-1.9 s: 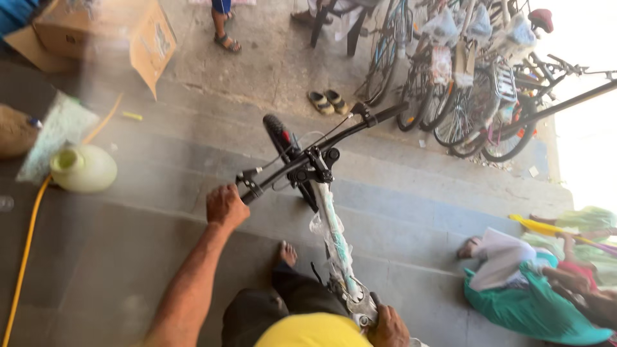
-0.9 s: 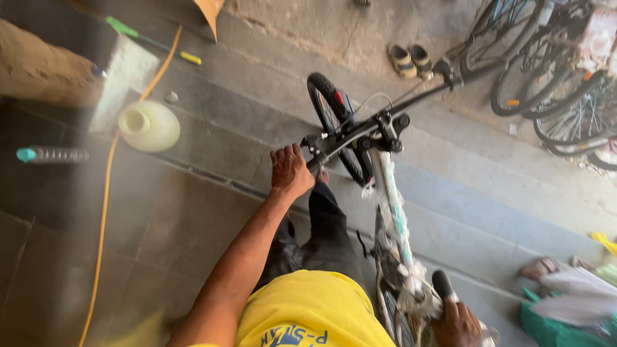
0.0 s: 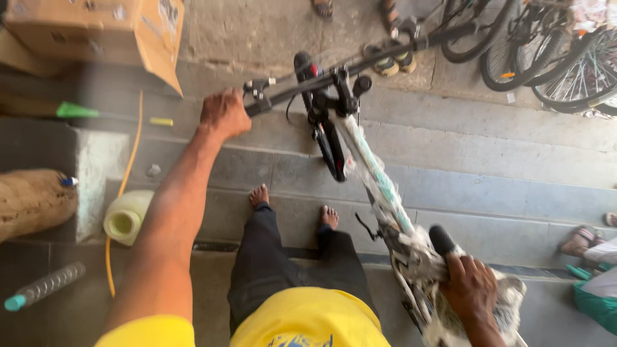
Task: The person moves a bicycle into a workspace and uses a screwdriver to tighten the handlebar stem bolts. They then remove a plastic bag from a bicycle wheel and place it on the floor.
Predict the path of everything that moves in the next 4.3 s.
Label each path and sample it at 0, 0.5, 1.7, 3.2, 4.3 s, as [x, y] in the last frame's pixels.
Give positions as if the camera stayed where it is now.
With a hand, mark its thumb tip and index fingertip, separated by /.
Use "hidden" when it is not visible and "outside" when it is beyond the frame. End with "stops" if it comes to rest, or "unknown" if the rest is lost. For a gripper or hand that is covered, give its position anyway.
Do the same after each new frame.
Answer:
white and teal bicycle in plastic wrap: [362, 149] [346, 111] [318, 44] outside outside
left hand: [241, 110]/[239, 99] [225, 64]/[222, 49] outside outside outside
right hand: [446, 274]/[450, 258] [412, 199]/[419, 184] outside outside outside

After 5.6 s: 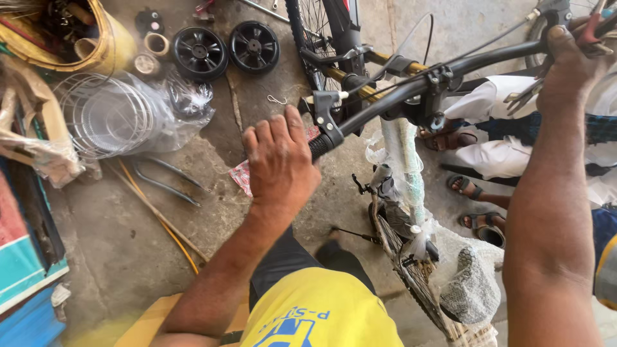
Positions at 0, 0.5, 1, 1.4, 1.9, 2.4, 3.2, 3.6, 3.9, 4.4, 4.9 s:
white and teal bicycle in plastic wrap: [403, 154] [396, 142] [379, 150] [383, 146] [387, 151] stops
red three-way hex wrench: [590, 29] [563, 29] [533, 79] [499, 172] [455, 200] [361, 235] hidden hidden hidden [296, 225] [354, 239]
large steel spanner: [600, 31] outside [510, 27] [460, 123] [422, 143] [339, 195] [309, 188] [316, 184] [324, 186] [318, 171] [306, 152]
metal pliers: hidden hidden hidden hidden [439, 150] [329, 205] [306, 194] [297, 200] hidden hidden hidden
left hand: [306, 155]/[283, 105] [303, 154]/[294, 115] [269, 176]/[261, 181] [306, 184]/[290, 169] [347, 210]/[335, 208] [337, 219]/[344, 215] [313, 212]/[307, 208] [321, 222]/[316, 217] [320, 223]/[315, 225] [285, 222]/[289, 220] [325, 263]/[319, 256]
right hand: [555, 33]/[579, 22] [537, 29]/[563, 19] [514, 73]/[540, 64] [466, 181]/[466, 164] [437, 219]/[424, 196] [360, 245]/[350, 243] [313, 213]/[310, 213] [316, 208]/[311, 212] [319, 210]/[319, 215] [319, 191]/[316, 189] [356, 236]/[345, 229]

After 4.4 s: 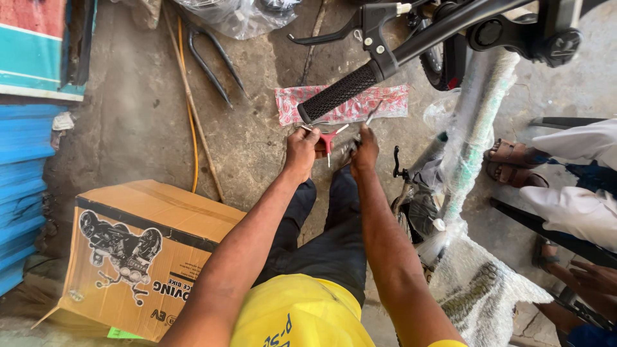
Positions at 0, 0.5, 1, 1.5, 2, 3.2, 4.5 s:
white and teal bicycle in plastic wrap: [487, 96] [487, 96] [486, 90] [490, 84] [488, 94] [511, 103] [520, 99]
red three-way hex wrench: [326, 141] [392, 174] outside hidden hidden hidden hidden
large steel spanner: [364, 125] [361, 99] stops
left hand: [315, 129]/[321, 131] [350, 171]/[346, 161] [352, 93]/[334, 20] [363, 57]/outside [352, 62]/outside [382, 1]/outside [379, 8]/outside
right hand: [366, 127]/[362, 127] [398, 170]/[387, 159] outside outside outside outside outside

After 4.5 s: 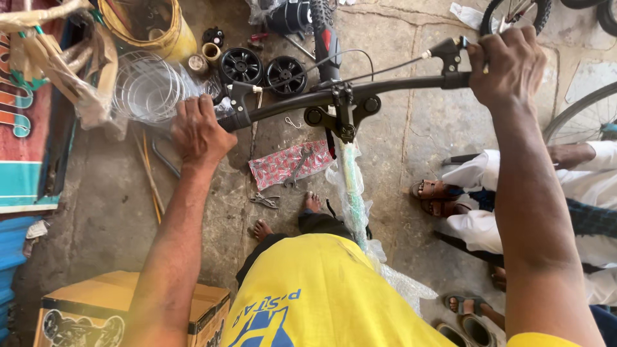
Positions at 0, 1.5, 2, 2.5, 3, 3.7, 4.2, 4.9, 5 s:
red three-way hex wrench: hidden [395, 143] [405, 164] [397, 166] [401, 160] [385, 125] [387, 134] stops
left hand: [230, 126]/[206, 101] [352, 148]/[347, 136] [356, 144]/[351, 132] [358, 138]/[351, 129] [356, 139]/[348, 130] [296, 109]/[298, 108] [321, 109]/[296, 106] [326, 113]/[300, 104] [326, 114]/[301, 106]
right hand: [484, 50]/[486, 51] [387, 146]/[391, 135] [405, 164]/[403, 156] [397, 162]/[394, 156] [397, 161]/[397, 148] [383, 119]/[384, 107] [382, 125]/[381, 128] [391, 120]/[386, 122] [387, 125]/[392, 118]

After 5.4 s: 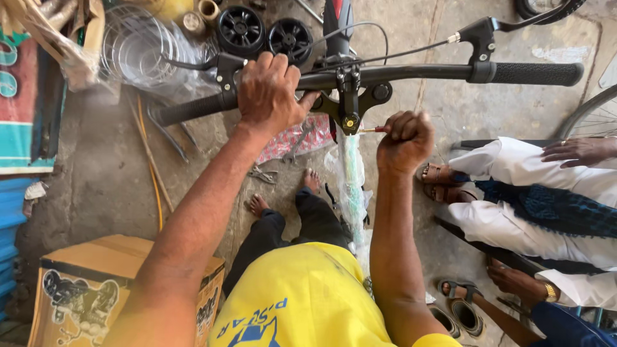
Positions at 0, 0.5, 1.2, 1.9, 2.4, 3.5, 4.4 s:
red three-way hex wrench: [388, 129] [392, 129] [395, 128] [376, 138] hidden hidden [313, 153]
left hand: [316, 97]/[288, 85] [310, 96]/[290, 86] [311, 102]/[290, 91] [349, 109]/[312, 86] [328, 96]/[320, 72] [269, 190]/[276, 185] [265, 147]/[280, 142]
right hand: [426, 112]/[412, 134] [408, 119]/[393, 136] [398, 145]/[389, 129] [402, 138]/[383, 138] [398, 158]/[394, 157] [287, 197]/[293, 195] [306, 161]/[305, 163]

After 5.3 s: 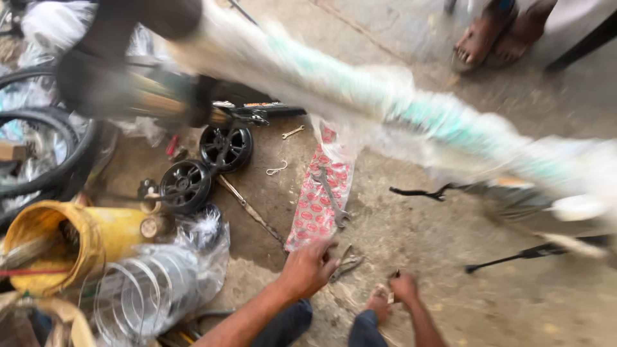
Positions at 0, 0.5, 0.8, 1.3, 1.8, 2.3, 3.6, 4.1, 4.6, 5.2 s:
white and teal bicycle in plastic wrap: [318, 82] [318, 82] [294, 85] [299, 94] [303, 96] [303, 93] [304, 96] [299, 73] stops
red three-way hex wrench: [349, 212] [333, 284] [218, 178] [203, 116] [201, 117] [203, 116] [157, 111] [166, 82] [171, 86] [157, 72]
left hand: [336, 264]/[333, 245] outside [2, 14]/outside [119, 27]/outside [144, 19]/outside [141, 23]/outside [108, 24]/outside unknown
right hand: [389, 273]/[390, 273] [307, 279]/[316, 244] [184, 170]/[211, 143] [186, 100]/[215, 82] [194, 100]/[213, 82] [194, 95]/[212, 75] [164, 59]/outside [160, 97]/[179, 65] [167, 110]/[165, 73] [165, 80]/[110, 36]

